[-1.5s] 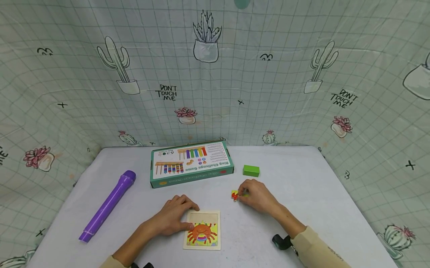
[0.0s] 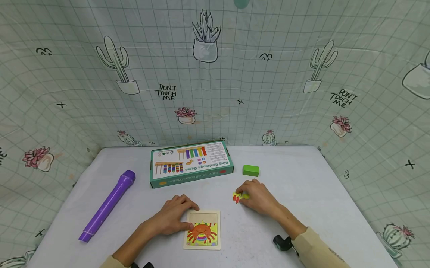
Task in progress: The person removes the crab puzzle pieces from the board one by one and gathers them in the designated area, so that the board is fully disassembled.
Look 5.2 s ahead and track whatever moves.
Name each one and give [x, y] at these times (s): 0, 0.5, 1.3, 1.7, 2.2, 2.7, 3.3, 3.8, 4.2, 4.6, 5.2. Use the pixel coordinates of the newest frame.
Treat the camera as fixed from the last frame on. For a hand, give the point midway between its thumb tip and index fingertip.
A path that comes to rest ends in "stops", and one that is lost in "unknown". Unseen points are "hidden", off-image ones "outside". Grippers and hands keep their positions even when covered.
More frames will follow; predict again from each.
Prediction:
left hand: [199, 217] [200, 217] [200, 217] [200, 217] [200, 220] [202, 224] stops
right hand: [239, 196] [238, 196] [235, 195] [224, 211] [217, 227] stops

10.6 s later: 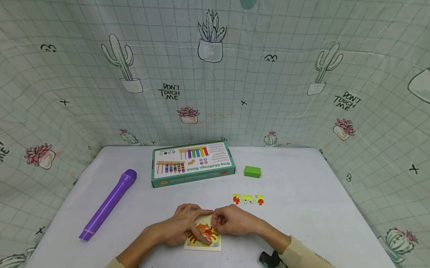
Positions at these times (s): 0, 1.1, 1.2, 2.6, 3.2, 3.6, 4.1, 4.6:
puzzle piece with crab's right legs: [212, 232] [212, 231] [212, 231] [211, 229] [214, 226] [242, 221] [262, 214] [262, 213]
right hand: [217, 226] [215, 228] [215, 226] [214, 225] [218, 220] [245, 216] [265, 209] [266, 208]

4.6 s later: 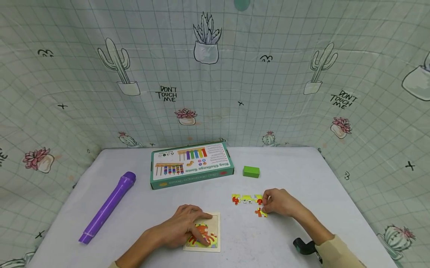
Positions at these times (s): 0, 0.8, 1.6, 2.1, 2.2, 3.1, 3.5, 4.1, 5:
left hand: [205, 236] [204, 236] [207, 225] [207, 224] [206, 223] [210, 224] [210, 224] [209, 223] [205, 217]
right hand: [265, 207] [247, 203] [213, 223] [210, 230] [210, 230] [208, 228] [207, 226] [204, 219] [204, 219]

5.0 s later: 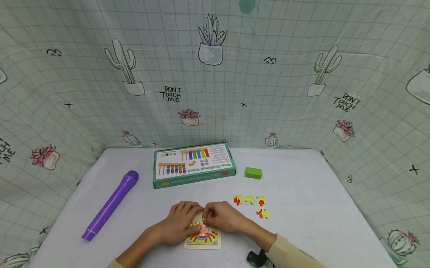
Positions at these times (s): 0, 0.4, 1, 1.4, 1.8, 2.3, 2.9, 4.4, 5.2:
puzzle piece with orange crab body: [203, 229] [203, 228] [202, 227] [203, 226] [204, 224] [222, 216] [249, 214] stops
right hand: [206, 219] [206, 219] [205, 218] [205, 217] [207, 215] [225, 208] [249, 206] [250, 206] [205, 215]

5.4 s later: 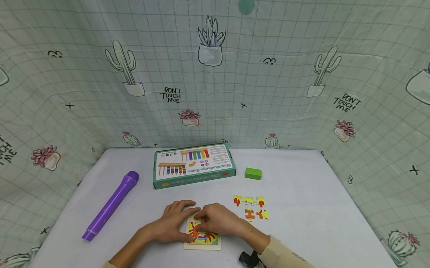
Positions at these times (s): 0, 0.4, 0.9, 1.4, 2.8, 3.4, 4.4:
puzzle piece with crab's left legs: [193, 228] [193, 228] [194, 228] [194, 227] [221, 216] [236, 215] [236, 213]
right hand: [198, 222] [197, 225] [197, 225] [198, 225] [226, 211] [239, 211] [239, 208]

